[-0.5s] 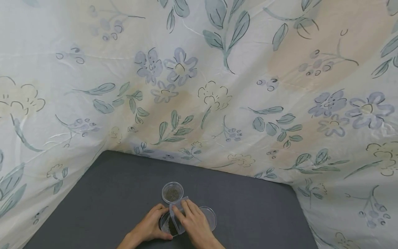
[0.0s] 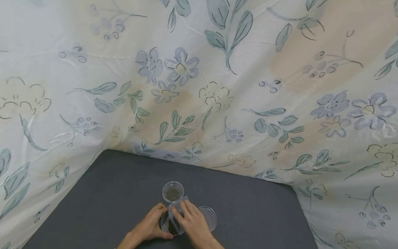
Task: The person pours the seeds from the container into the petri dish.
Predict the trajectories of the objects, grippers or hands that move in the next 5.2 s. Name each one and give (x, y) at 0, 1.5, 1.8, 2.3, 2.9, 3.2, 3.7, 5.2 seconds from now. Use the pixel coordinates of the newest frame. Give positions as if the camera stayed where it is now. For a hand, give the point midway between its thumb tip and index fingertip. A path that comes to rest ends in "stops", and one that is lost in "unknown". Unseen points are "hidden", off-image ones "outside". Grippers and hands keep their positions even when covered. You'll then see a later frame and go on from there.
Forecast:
clear square plastic container: (179, 214) (177, 215) (176, 215) (185, 211) (237, 204) (244, 210) stops
right hand: (178, 216) (173, 220) (176, 218) (192, 215) (239, 209) (247, 215) (248, 220) (211, 219)

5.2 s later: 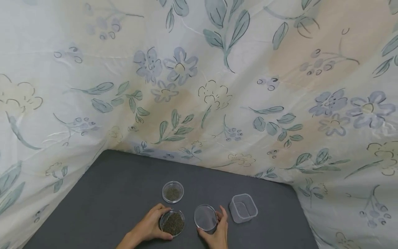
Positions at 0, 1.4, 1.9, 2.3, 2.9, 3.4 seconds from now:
clear round petri dish lid: (206, 217) (191, 219) (187, 217) (177, 217) (172, 217) (166, 219)
right hand: (211, 218) (192, 217) (183, 217) (177, 215) (172, 216) (164, 218)

